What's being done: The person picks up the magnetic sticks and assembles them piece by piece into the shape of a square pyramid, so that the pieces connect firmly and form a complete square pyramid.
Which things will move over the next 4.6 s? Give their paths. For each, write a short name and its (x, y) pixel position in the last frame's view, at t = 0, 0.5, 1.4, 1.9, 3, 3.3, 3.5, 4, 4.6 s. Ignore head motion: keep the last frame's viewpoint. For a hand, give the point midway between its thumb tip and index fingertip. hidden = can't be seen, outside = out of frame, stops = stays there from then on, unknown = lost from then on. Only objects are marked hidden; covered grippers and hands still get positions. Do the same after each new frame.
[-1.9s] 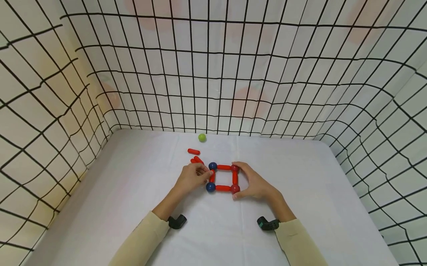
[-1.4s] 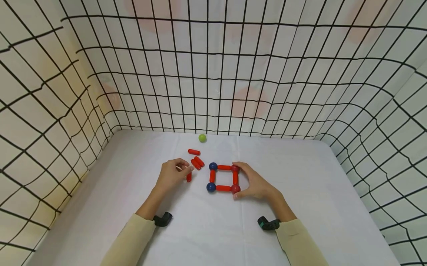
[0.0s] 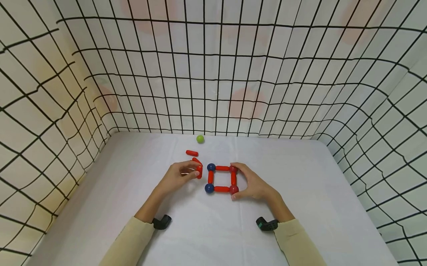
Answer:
red magnetic stick: (199, 171) (211, 179) (218, 182) (226, 186) (232, 182) stops
red magnetic stick: (193, 164) (193, 164) (193, 164) (193, 164) (193, 164) (192, 164) (190, 167) (192, 169) (199, 171)
left hand: (203, 170) (214, 177) (210, 174) (212, 182) (198, 162) (197, 165) (194, 167) (195, 169) (204, 171)

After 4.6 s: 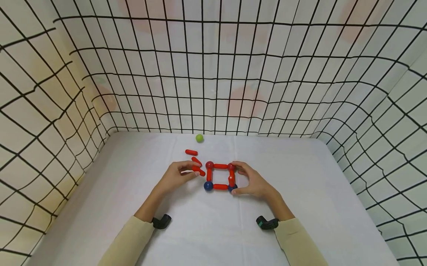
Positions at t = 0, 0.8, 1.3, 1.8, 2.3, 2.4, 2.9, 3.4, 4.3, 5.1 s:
red magnetic stick: (232, 181) (232, 181) (237, 177) (237, 172) (235, 166) (235, 165) stops
red magnetic stick: (198, 171) (211, 178) (215, 180) (221, 184) (228, 183) (230, 182) stops
red magnetic stick: (197, 161) (197, 161) (197, 161) (197, 161) (197, 161) (197, 161) (197, 161) (197, 162) (199, 165) (210, 179)
left hand: (203, 170) (215, 177) (212, 175) (210, 178) (211, 183) (212, 184) (210, 176) (203, 164) (204, 167) (214, 178)

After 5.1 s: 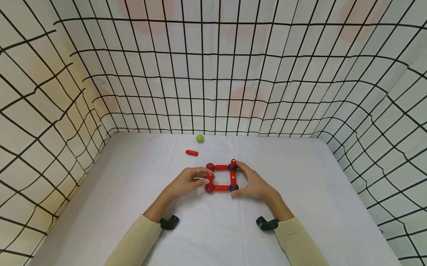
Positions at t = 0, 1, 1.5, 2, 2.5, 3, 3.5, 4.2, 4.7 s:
red magnetic stick: (234, 163) (223, 156) (215, 155) stops
red magnetic stick: (233, 181) (235, 171) (233, 163) (233, 158) stops
red magnetic stick: (211, 179) (217, 180) (224, 180) (231, 175) stops
red magnetic stick: (192, 153) (192, 153) (192, 153) (192, 153) (192, 153) (192, 153) (191, 157) (202, 165) (211, 171)
left hand: (214, 178) (208, 173) (209, 177) (214, 180) (208, 169) (196, 153) (194, 158) (206, 166) (214, 171)

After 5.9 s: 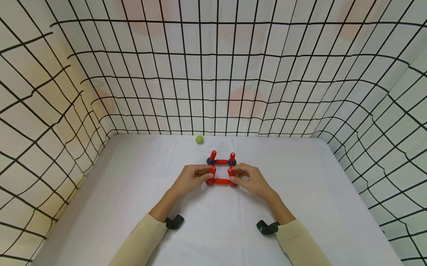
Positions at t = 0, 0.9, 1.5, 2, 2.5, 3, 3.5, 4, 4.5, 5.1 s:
green magnetic ball: (199, 139) (199, 139) (199, 139) (199, 139) (199, 139) (199, 139) (199, 139) (199, 139) (200, 141) (204, 149)
left hand: (216, 172) (220, 170) (216, 166) (220, 168) (220, 170) (220, 170) (214, 159) (204, 143) (206, 143) (209, 150)

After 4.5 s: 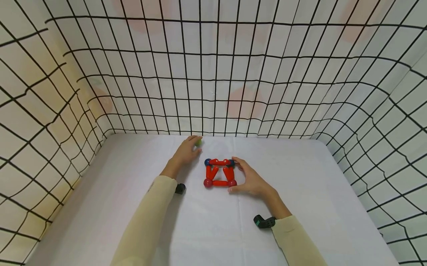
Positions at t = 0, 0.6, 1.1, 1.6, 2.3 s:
green magnetic ball: (199, 142) (202, 150) (216, 159) (220, 163) (219, 164)
left hand: (205, 143) (208, 150) (221, 159) (224, 164) (225, 166)

